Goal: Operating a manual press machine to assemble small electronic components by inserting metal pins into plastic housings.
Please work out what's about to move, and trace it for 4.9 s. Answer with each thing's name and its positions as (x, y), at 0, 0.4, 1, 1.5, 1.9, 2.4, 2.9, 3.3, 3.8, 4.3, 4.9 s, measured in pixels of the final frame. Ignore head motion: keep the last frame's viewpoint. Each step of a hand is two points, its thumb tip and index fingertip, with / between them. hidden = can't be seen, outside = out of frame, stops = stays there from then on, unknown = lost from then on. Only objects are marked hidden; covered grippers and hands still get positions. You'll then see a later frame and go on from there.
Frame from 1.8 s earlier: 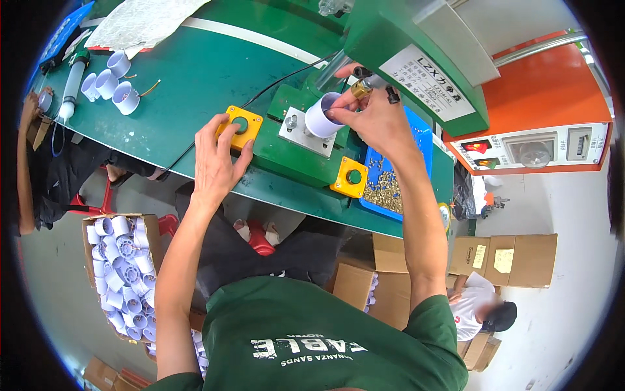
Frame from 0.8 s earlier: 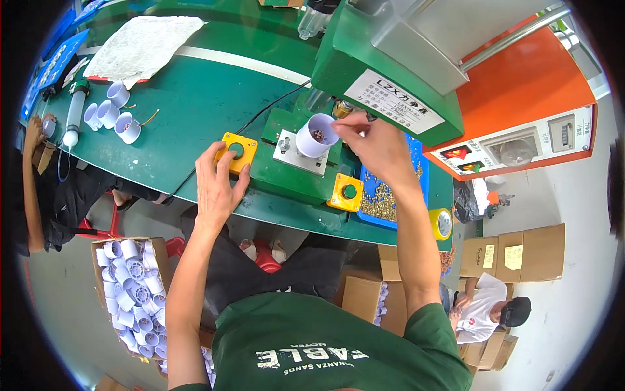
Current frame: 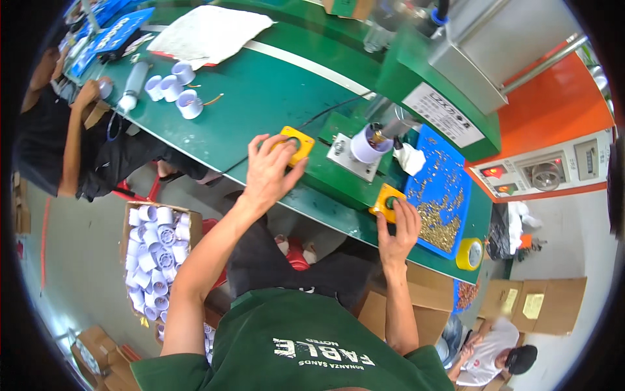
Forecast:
white plastic housing with wire: (370, 145) (370, 145) (364, 130) (159, 120) (161, 110) (161, 110) (161, 110) (161, 110) (161, 110) hidden hidden
white plastic housing with wire: hidden hidden hidden hidden hidden (165, 234) (193, 175) (330, 101) (365, 118) (371, 124) (370, 142)
left hand: (302, 161)/(296, 148) (360, 177)/(337, 117) (371, 152)/(359, 118) (178, 124)/(154, 118) (158, 214)/(146, 208) (175, 238)/(162, 225) (177, 171)/(182, 155) (300, 78)/(312, 83) (341, 87)/(347, 84) (345, 102)/(343, 74) (280, 147)/(280, 136)
right hand: (381, 215)/(396, 203) (379, 210)/(394, 197) (382, 209)/(396, 197) (384, 208)/(396, 196) (394, 204)/(403, 193) (391, 207)/(402, 194) (380, 212)/(394, 199) (370, 207)/(387, 197) stops

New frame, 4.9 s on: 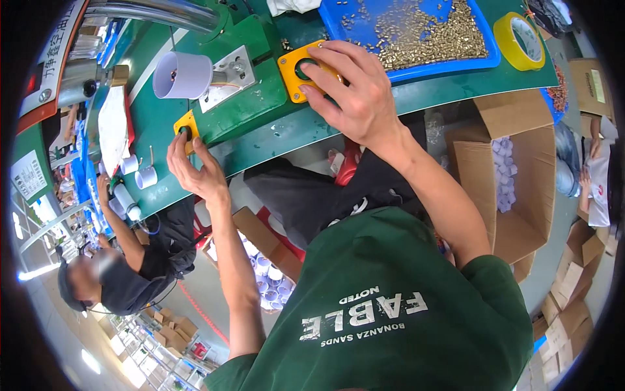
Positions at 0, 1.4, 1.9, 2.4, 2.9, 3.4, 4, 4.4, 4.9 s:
white plastic housing with wire: (183, 75) (183, 75) (183, 75) (183, 75) (183, 75) (183, 75) (177, 67) (136, 190) (141, 197)
small brass pin: hidden (344, 4) (210, 49) (209, 51) hidden hidden hidden hidden hidden
left hand: (194, 138)/(182, 135) (207, 134)/(182, 138) (218, 130)/(186, 136) (220, 127)/(188, 133) (221, 130)/(204, 131) (222, 115)/(172, 115) (221, 58)/(179, 60) (149, 173)/(143, 190) (158, 183)/(150, 197)
right hand: (311, 90)/(312, 71) (350, 7)/(349, 2) (210, 46)/(213, 34) (210, 50)/(195, 29) (347, 79)/(336, 60) (336, 78)/(330, 56) (331, 83)/(326, 61) (339, 77)/(333, 55) (348, 60)/(342, 39)

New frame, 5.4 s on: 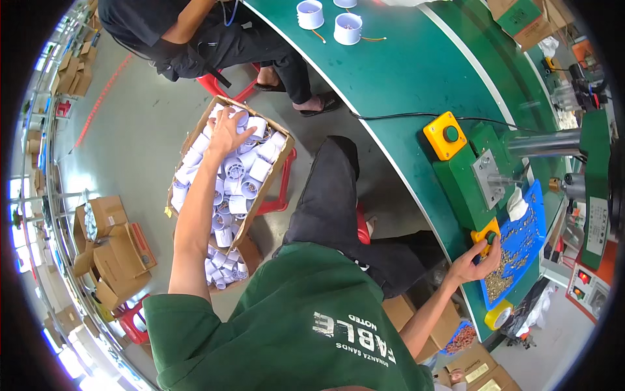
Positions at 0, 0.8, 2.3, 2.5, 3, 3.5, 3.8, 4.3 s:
white plastic housing with wire: hidden (472, 114) (517, 179) stops
left hand: (256, 129)/(244, 113) (458, 87)/(461, 78) (467, 142)/(483, 121) (435, 123)/(439, 114) (430, 123)/(436, 108) (432, 131)/(440, 114) (431, 134)/(439, 115) (431, 140)/(439, 120)
right hand: (487, 242)/(498, 238) (472, 235)/(487, 232) (472, 229)/(487, 231) (473, 230)/(487, 231) (490, 241)/(494, 240) (489, 241)/(492, 238) (490, 243)/(490, 238) (528, 214)/(531, 211)

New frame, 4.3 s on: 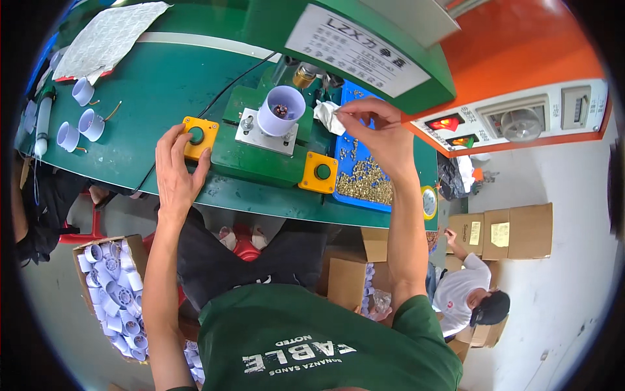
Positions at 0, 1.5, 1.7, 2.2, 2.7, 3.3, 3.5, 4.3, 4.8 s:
white plastic housing with wire: (280, 110) (280, 110) (280, 110) (280, 110) (271, 105) (117, 96) (113, 103) stops
white plastic housing with wire: hidden hidden hidden hidden hidden hidden hidden (95, 252) (114, 165)
left hand: (201, 150)/(187, 132) (206, 153)/(199, 144) (196, 153)/(191, 143) (222, 148)/(203, 100) (275, 118)/(261, 85) (131, 100)/(114, 83) (102, 111)/(89, 95) (101, 258)/(83, 245) (96, 171)/(100, 157)
right hand: (341, 119)/(341, 114) (322, 190)/(328, 175) (310, 188)/(319, 172) (303, 188)/(316, 171) (302, 188)/(316, 171) (319, 182)/(329, 165) (323, 181)/(332, 164) (321, 183)/(330, 167) (306, 187)/(320, 170)

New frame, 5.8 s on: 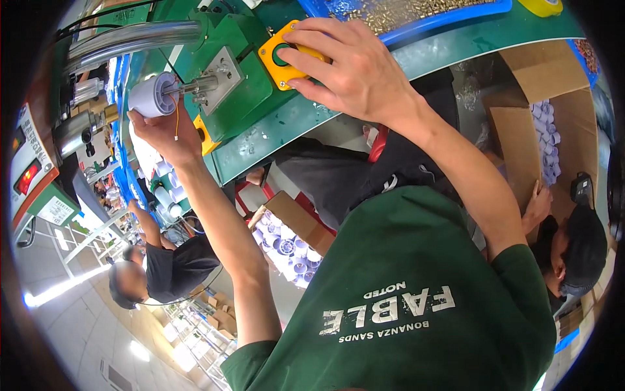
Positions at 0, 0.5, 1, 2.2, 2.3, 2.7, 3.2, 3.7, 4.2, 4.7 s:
white plastic housing with wire: (154, 96) (162, 93) (175, 91) stops
small brass pin: hidden hidden hidden outside outside (184, 59) (188, 65) hidden hidden hidden
left hand: (126, 115)/(144, 82) (158, 97)/(140, 86) (208, 137)/(196, 135) (224, 131)/(195, 140) (227, 131)/(196, 140) (231, 128)/(199, 139) (234, 124)/(200, 137) (239, 124)/(214, 130) (234, 124)/(215, 131) (229, 82)/(168, 99)
right hand: (300, 81)/(295, 59) (300, 81)/(294, 58) (305, 83)/(294, 58) outside outside (187, 55)/(184, 51) (182, 62)/(166, 50) (315, 48)/(301, 31) (333, 55)/(317, 36) (314, 54)/(299, 32)

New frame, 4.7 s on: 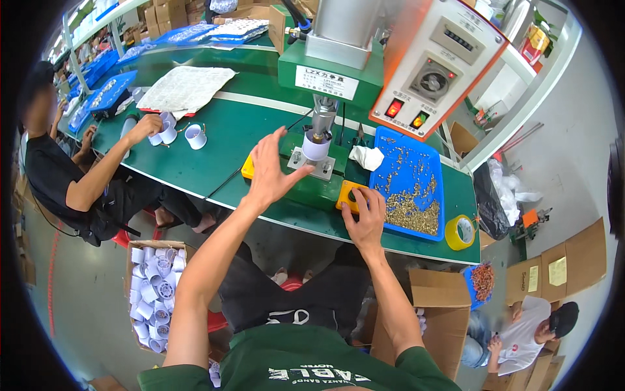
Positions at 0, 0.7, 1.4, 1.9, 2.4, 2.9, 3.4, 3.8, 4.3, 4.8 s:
white plastic housing with wire: (315, 146) (235, 123) (167, 153) (167, 153) (167, 153) (167, 153) hidden hidden hidden hidden
white plastic housing with wire: hidden hidden hidden (151, 271) (140, 258) (287, 300) (407, 301) stops
left hand: (307, 169)/(281, 128) (255, 121)/(233, 116) (143, 230)/(133, 223) (158, 280)/(150, 264) (136, 261)/(126, 251) (226, 249)/(215, 234) (199, 280)/(187, 268) (225, 282)/(218, 272) (309, 280)/(314, 267) (333, 274)/(339, 263)
right hand: (346, 205)/(355, 191) (342, 202)/(353, 188) (354, 198)/(361, 185) (356, 197)/(362, 184) (352, 202)/(361, 188) (361, 247)/(369, 238) (403, 208)/(415, 199) (444, 271)/(455, 267) (373, 307)/(382, 303) (376, 297)/(389, 294)

